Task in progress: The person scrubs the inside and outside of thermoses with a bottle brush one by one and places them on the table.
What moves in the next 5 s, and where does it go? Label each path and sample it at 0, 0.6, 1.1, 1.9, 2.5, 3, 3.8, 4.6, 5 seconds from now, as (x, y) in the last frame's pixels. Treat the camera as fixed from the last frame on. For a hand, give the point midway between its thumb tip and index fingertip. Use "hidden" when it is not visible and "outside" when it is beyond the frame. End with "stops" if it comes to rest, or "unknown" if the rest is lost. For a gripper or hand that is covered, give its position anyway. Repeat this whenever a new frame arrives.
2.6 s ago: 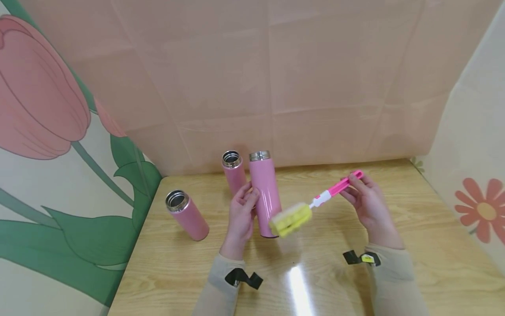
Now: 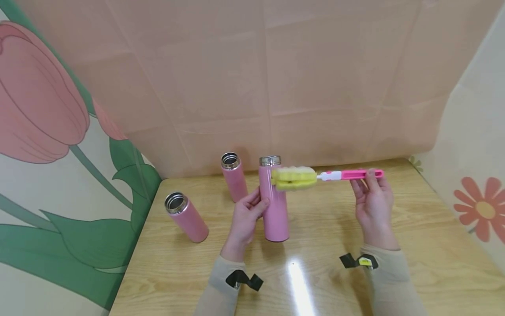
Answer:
yellow sponge bottle brush with pink handle: (325, 176) (319, 189) (317, 196) (315, 207) (321, 182) (322, 177) (325, 175) (320, 180) (316, 186)
right hand: (379, 169) (368, 171) (361, 174) (356, 177) (370, 171) (376, 171) (382, 170) (375, 170) (367, 172)

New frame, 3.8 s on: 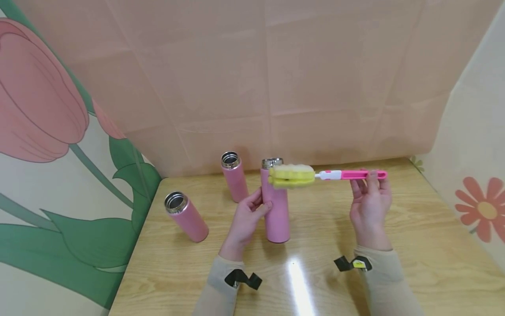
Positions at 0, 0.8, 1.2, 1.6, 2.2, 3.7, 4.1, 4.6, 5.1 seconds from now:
yellow sponge bottle brush with pink handle: (325, 175) (321, 179) (317, 185) (314, 192) (311, 205) (328, 175) stops
pink thermos with steel rim: (275, 202) (272, 199) (268, 197) (264, 194) (261, 193) (274, 204) stops
left hand: (279, 193) (275, 191) (271, 188) (267, 186) (264, 185) (280, 196) stops
right hand: (383, 170) (376, 169) (368, 172) (362, 173) (352, 176) (386, 171) stops

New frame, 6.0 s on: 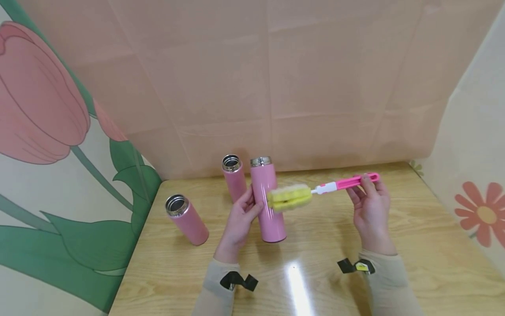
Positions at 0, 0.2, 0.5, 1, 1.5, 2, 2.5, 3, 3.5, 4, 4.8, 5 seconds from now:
yellow sponge bottle brush with pink handle: (321, 190) (320, 194) (318, 202) (318, 208) (318, 207) (319, 194) (327, 183) (328, 180) (323, 181) (324, 183) (316, 204) (317, 208)
pink thermos with steel rim: (267, 200) (267, 199) (264, 198) (262, 196) (265, 200) (272, 207) (275, 213) (281, 219) (278, 217) (275, 213) (263, 199) (263, 194)
left hand: (270, 191) (268, 190) (267, 189) (265, 189) (267, 191) (275, 197) (285, 202) (285, 204) (285, 201) (280, 197) (268, 188) (267, 185)
right hand: (374, 174) (371, 175) (366, 176) (361, 177) (362, 177) (367, 175) (381, 174) (383, 175) (378, 175) (378, 175) (362, 177) (363, 178)

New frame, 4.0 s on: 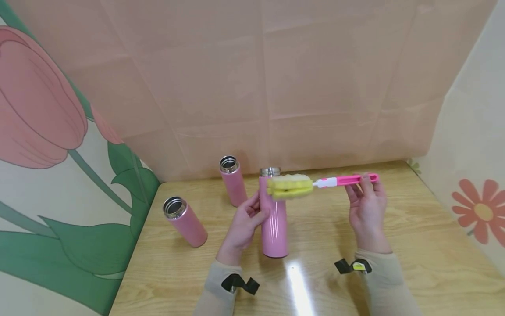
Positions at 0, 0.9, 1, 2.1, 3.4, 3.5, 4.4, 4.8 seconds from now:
yellow sponge bottle brush with pink handle: (321, 183) (313, 204) (315, 208) (318, 207) (326, 212) (340, 210) (367, 209) (382, 208)
pink thermos with steel rim: (273, 213) (261, 199) (260, 195) (263, 186) (266, 191) (271, 193) (302, 187) (310, 186)
left hand: (277, 197) (265, 189) (264, 186) (262, 173) (267, 180) (271, 182) (308, 181) (317, 180)
right hand: (375, 174) (359, 176) (360, 177) (368, 177) (376, 181) (393, 180) unknown

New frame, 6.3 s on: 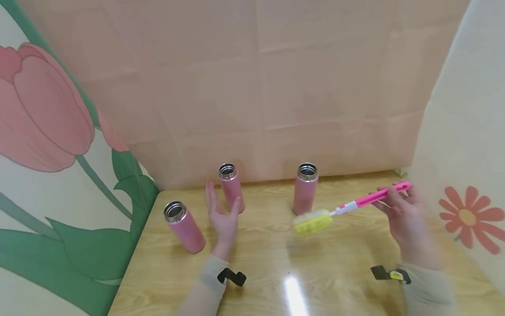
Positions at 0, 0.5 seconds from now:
yellow sponge bottle brush with pink handle: (348, 207) (334, 203)
right hand: (402, 188) (388, 183)

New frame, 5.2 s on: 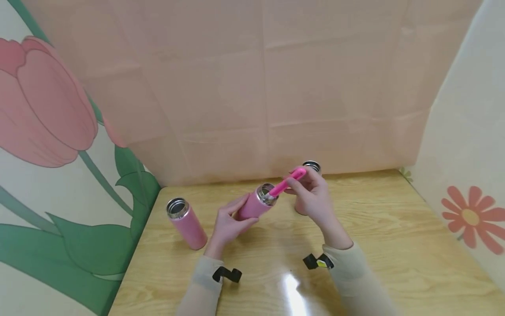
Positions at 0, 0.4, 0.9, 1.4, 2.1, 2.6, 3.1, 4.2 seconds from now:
yellow sponge bottle brush with pink handle: (268, 196) (276, 203) (284, 203) (294, 202) (298, 205) (275, 208) (278, 209) (299, 204)
pink thermos with steel rim: (254, 205) (260, 211) (262, 214) (262, 215) (261, 219) (263, 215) (264, 217) (261, 219)
left hand: (263, 207) (269, 212) (270, 215) (270, 217) stops
right hand: (298, 177) (312, 184) (328, 181) (342, 183) (344, 188) (311, 196) (314, 192) (351, 182)

